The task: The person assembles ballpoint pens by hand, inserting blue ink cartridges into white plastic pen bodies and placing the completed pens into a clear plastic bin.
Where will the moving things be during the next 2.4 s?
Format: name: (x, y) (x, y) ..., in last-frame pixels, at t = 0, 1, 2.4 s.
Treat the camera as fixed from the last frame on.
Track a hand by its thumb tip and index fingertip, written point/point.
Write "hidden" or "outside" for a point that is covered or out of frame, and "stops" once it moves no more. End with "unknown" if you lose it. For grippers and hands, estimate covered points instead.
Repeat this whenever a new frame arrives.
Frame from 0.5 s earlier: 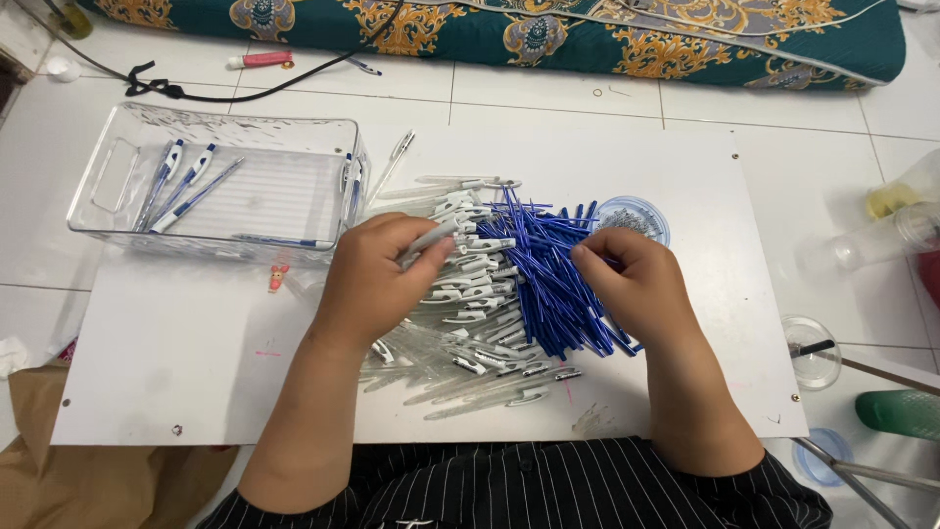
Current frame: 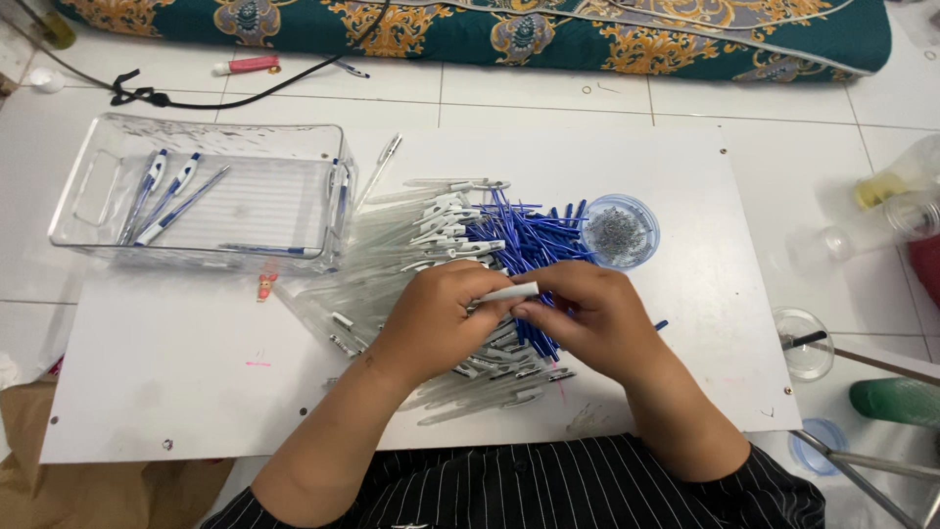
blue and white assembled pen: (182, 206) hidden (509, 296)
left hand: (508, 299)/(522, 295) (218, 172)/(222, 148) (485, 307)/(514, 283)
right hand: (521, 309)/(516, 283) (635, 223)/(638, 222) (551, 280)/(542, 268)

